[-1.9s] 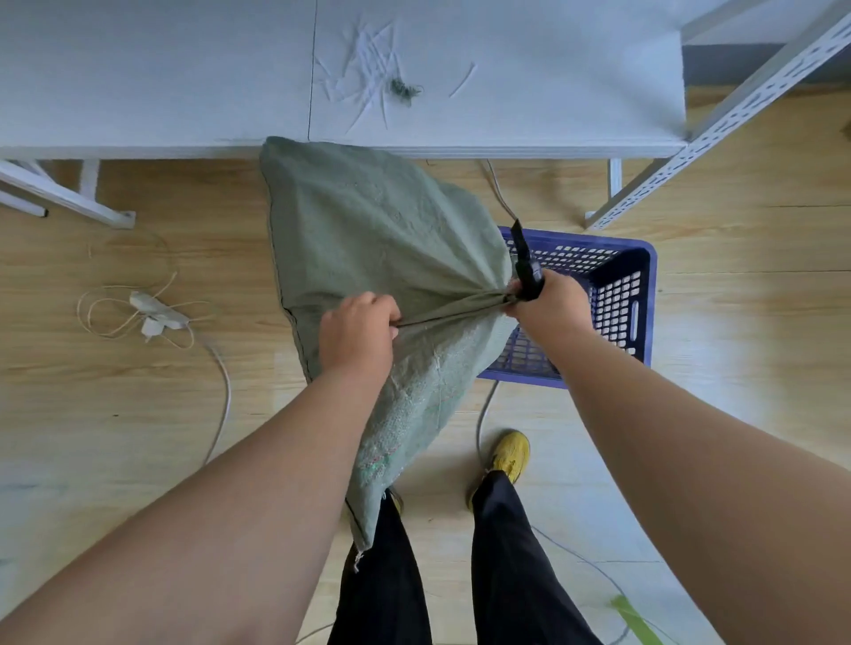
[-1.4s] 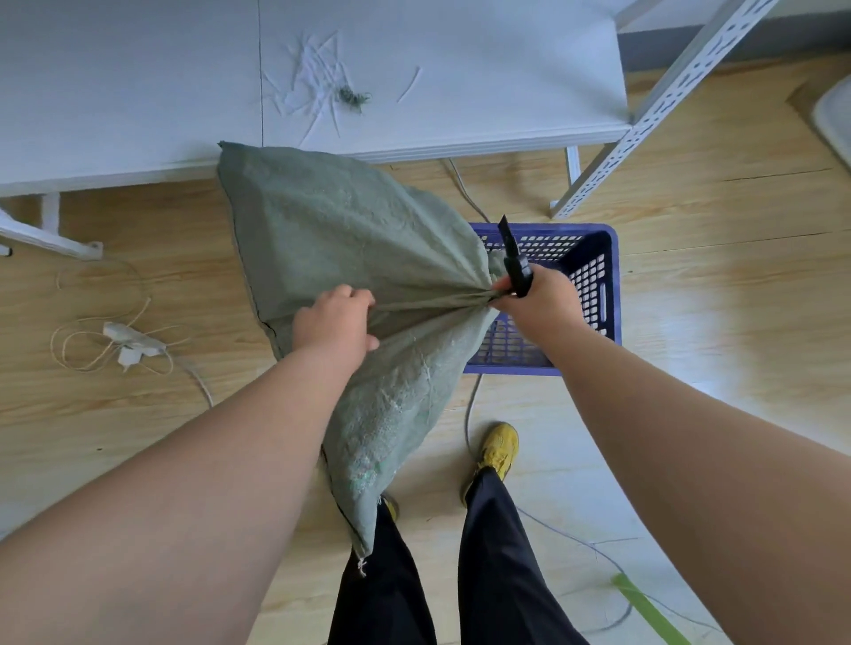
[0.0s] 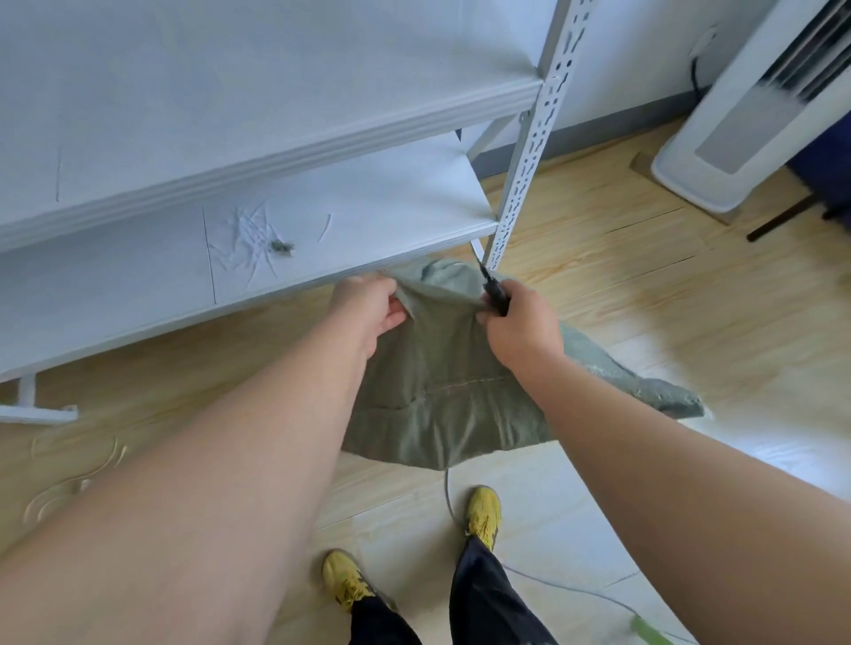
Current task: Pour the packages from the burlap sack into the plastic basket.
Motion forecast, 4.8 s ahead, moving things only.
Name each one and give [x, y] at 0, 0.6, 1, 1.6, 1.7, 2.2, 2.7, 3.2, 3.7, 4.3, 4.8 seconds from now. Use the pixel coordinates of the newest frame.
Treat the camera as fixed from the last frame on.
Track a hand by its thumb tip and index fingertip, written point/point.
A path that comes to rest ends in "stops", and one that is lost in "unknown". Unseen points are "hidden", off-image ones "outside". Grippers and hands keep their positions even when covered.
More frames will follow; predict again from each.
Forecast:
green burlap sack: [452, 379] [389, 405] [452, 370] [466, 352] [467, 346] [461, 332] [453, 325] [437, 342] [439, 302] [468, 325] [442, 324]
black utility knife: [496, 294] [451, 285] [471, 260] [523, 220] [522, 214] [548, 196] [515, 180] [554, 196] [568, 108] [534, 140] [523, 192]
left hand: [391, 286]/[396, 280] [489, 376]/[452, 360] [443, 334]/[439, 351] [452, 288]/[431, 287] [449, 330]/[425, 299] [415, 254]/[415, 261] [435, 214]/[435, 217] [324, 328]/[316, 320] [380, 159]/[392, 169] [486, 227]/[470, 152] [458, 173]/[441, 113]
right hand: [483, 309]/[482, 297] [442, 323]/[440, 315] [441, 295]/[455, 284] [516, 231]/[518, 227] [512, 223]/[515, 225] [502, 225]/[524, 208] [462, 208]/[490, 118] [515, 222]/[524, 208] [517, 124]/[526, 120] [474, 169]/[472, 105] [445, 201]/[476, 181]

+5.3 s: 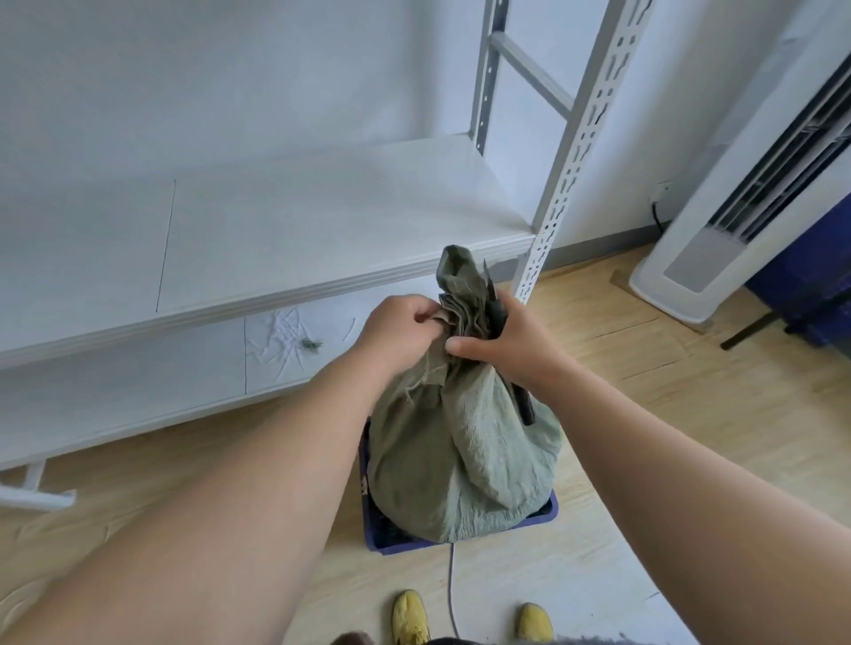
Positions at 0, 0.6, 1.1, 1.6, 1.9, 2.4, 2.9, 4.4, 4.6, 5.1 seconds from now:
green burlap sack: [459, 419] [502, 415] [534, 429] [528, 416] [521, 419] [504, 396] [499, 415] [513, 407] [499, 400] [492, 336]
black utility knife: [503, 332] [529, 303] [568, 299] [569, 348] [566, 356] [585, 301] [550, 368] [566, 376] [566, 356] [558, 328]
left hand: [442, 317]/[449, 317] [461, 359]/[469, 358] [509, 372]/[491, 336] [490, 349]/[474, 346] [537, 368]/[501, 331] [466, 328]/[444, 315] [475, 327]/[457, 326] [540, 417]/[459, 359] [466, 375]/[456, 374] [502, 307]/[485, 292]
right hand: [443, 347]/[463, 306] [485, 317]/[494, 302] [519, 315]/[529, 298] [542, 375]/[529, 318] [518, 349]/[529, 349] [547, 280]/[553, 282] [489, 372]/[501, 337] [505, 340]/[520, 347] [503, 327]/[507, 315] [517, 331]/[526, 323]

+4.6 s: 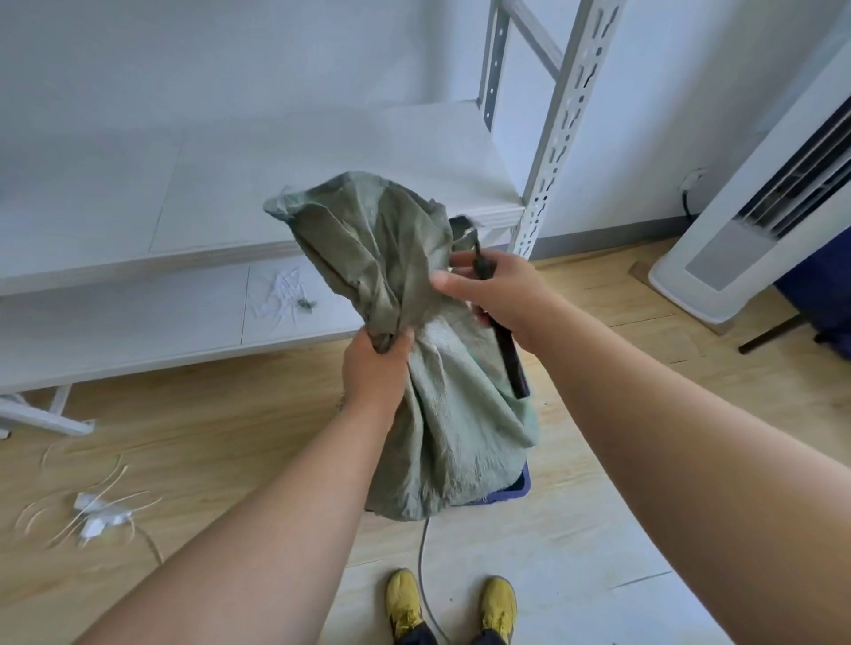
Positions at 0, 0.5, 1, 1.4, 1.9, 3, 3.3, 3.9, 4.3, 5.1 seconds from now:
green burlap sack: [432, 352] [429, 289] [430, 284] [420, 316] [427, 282] [424, 274] [411, 288] [386, 273] [374, 276] [392, 247]
black utility knife: [496, 313] [499, 287] [511, 283] [512, 346] [501, 282] [490, 255] [492, 327] [476, 282] [479, 354] [472, 250]
left hand: [408, 328]/[400, 327] [435, 259]/[426, 244] [473, 334]/[403, 294] [429, 309]/[407, 304] [439, 230]/[418, 219] [447, 262]/[416, 234] [430, 255]/[404, 229] [433, 298]/[393, 269] [395, 278]/[374, 265] [411, 224]/[391, 203]
right hand: [431, 276]/[445, 269] [458, 288]/[467, 280] [453, 253]/[466, 239] [445, 328]/[462, 291] [451, 254]/[461, 250] [450, 247]/[447, 223] [434, 319]/[445, 302] [425, 258]/[437, 254] [402, 320]/[429, 264] [427, 236]/[441, 223]

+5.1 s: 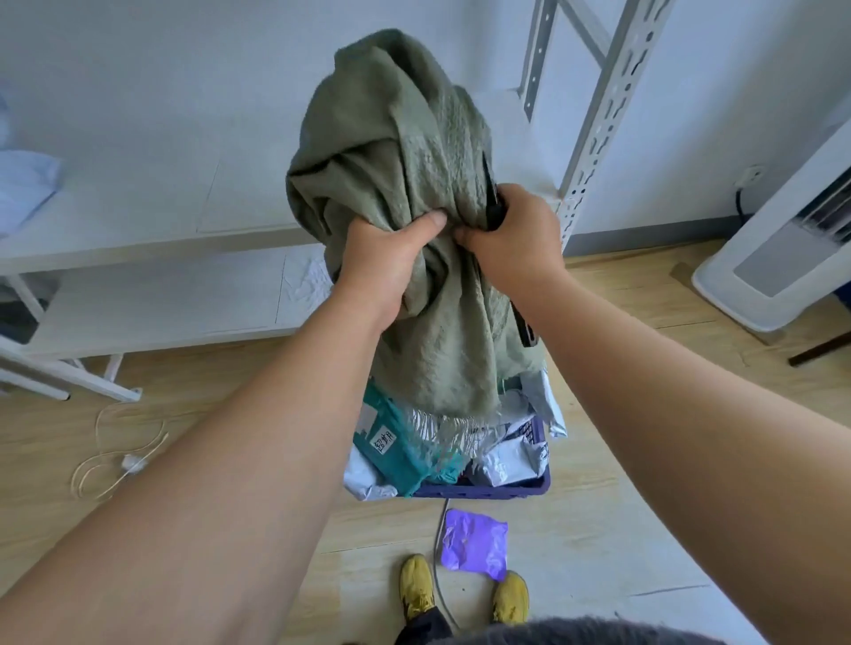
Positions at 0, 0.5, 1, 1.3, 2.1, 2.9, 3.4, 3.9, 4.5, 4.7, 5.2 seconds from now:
green burlap sack: [423, 233] [422, 227] [427, 225] [408, 238] [392, 281] [428, 217] [499, 217] [479, 215] [456, 266] [448, 234] [438, 253]
black utility knife: [503, 239] [490, 213] [501, 175] [490, 254] [490, 358] [517, 195] [579, 203] [572, 245] [549, 293] [541, 317] [566, 281]
left hand: [443, 211]/[424, 190] [433, 217]/[406, 204] [436, 258]/[409, 242] [465, 321]/[434, 300] [452, 289]/[434, 292] [474, 290]/[457, 252] [548, 274]/[513, 225] [484, 223]/[454, 204] [461, 215]/[436, 204] [484, 192]/[454, 179] [484, 243]/[462, 231]
right hand: [458, 223]/[473, 211] [453, 212]/[463, 202] [474, 188]/[485, 175] [423, 201]/[444, 196] [452, 330]/[458, 319] [503, 207]/[502, 187] [560, 170]/[554, 154] [498, 202]/[536, 148] [474, 255]/[506, 204] [477, 263]/[495, 238] [511, 225]/[512, 219]

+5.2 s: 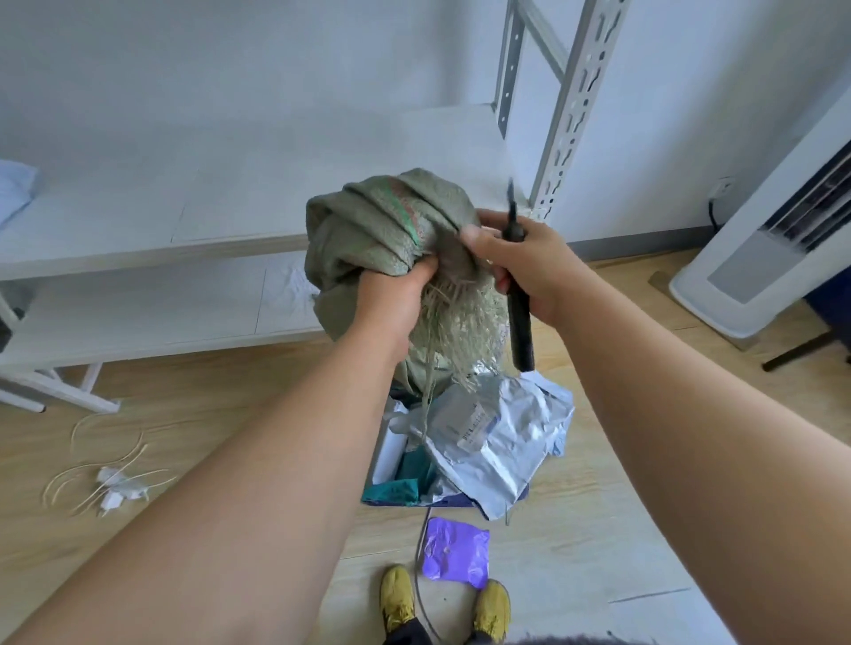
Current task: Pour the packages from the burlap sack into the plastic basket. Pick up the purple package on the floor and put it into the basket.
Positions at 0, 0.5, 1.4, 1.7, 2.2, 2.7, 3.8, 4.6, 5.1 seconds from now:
green burlap sack: [396, 259] [404, 249] [345, 265] [308, 313] [268, 447] stops
black utility knife: [517, 286] [526, 398] [516, 323] [516, 299] [539, 282] [492, 345] [585, 440] [552, 421] [561, 427]
gray mailer package: [489, 436] [462, 443] [489, 420] [475, 358] [474, 350] [477, 386] [417, 439] stops
pale gray mailer package: [561, 423] [561, 423] [561, 423] [561, 423] [561, 423] [561, 423] [561, 423] [561, 423] [561, 366]
left hand: [439, 250]/[421, 238] [437, 227]/[406, 222] [361, 267]/[323, 290] [366, 291]/[363, 313] [369, 318]/[361, 295] [368, 394]/[356, 379] [506, 433]/[493, 417] [536, 402]/[537, 389] [532, 416]/[528, 401]
right hand: [462, 232]/[467, 227] [496, 412]/[521, 401] [525, 334]/[504, 335] [522, 304]/[501, 298] [549, 293]/[529, 285] [494, 355]/[484, 354] [557, 418]/[547, 419] [536, 410]/[526, 393] [551, 411]/[541, 403]

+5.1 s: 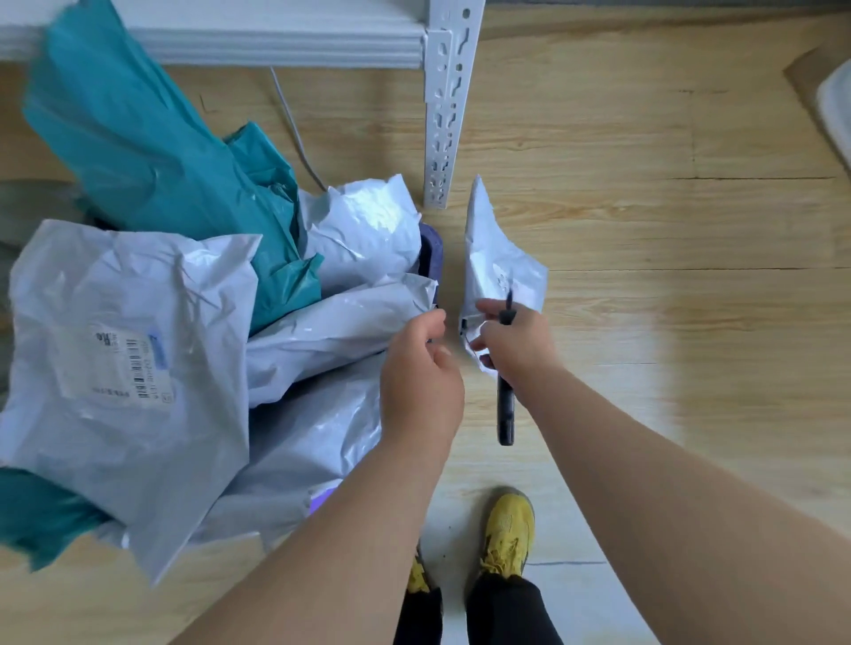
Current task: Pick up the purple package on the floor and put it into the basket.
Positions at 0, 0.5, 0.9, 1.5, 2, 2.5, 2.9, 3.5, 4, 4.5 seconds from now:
black utility knife: [507, 372] [495, 402] [252, 415] [330, 605] [378, 500] [366, 504] [279, 592] [95, 586] outside outside
purple package: [320, 500] [320, 500] [320, 500] [320, 500] [305, 486] [327, 494] [259, 582] [56, 424] [80, 333] [80, 333]
pale gray mailer package: [500, 273] [369, 284] [221, 300] [336, 225] stops
left hand: [437, 349]/[439, 307] [197, 334]/[200, 319] outside outside/[253, 621] [312, 529]/[293, 515] [310, 517]/[305, 531] [245, 626]/[254, 629] outside outside unknown
right hand: [494, 334]/[478, 308] [468, 389]/[422, 317] [248, 430]/[199, 367] [327, 614]/[320, 606] [341, 500]/[339, 465] [329, 497]/[339, 491] [266, 603]/[275, 612] outside outside outside

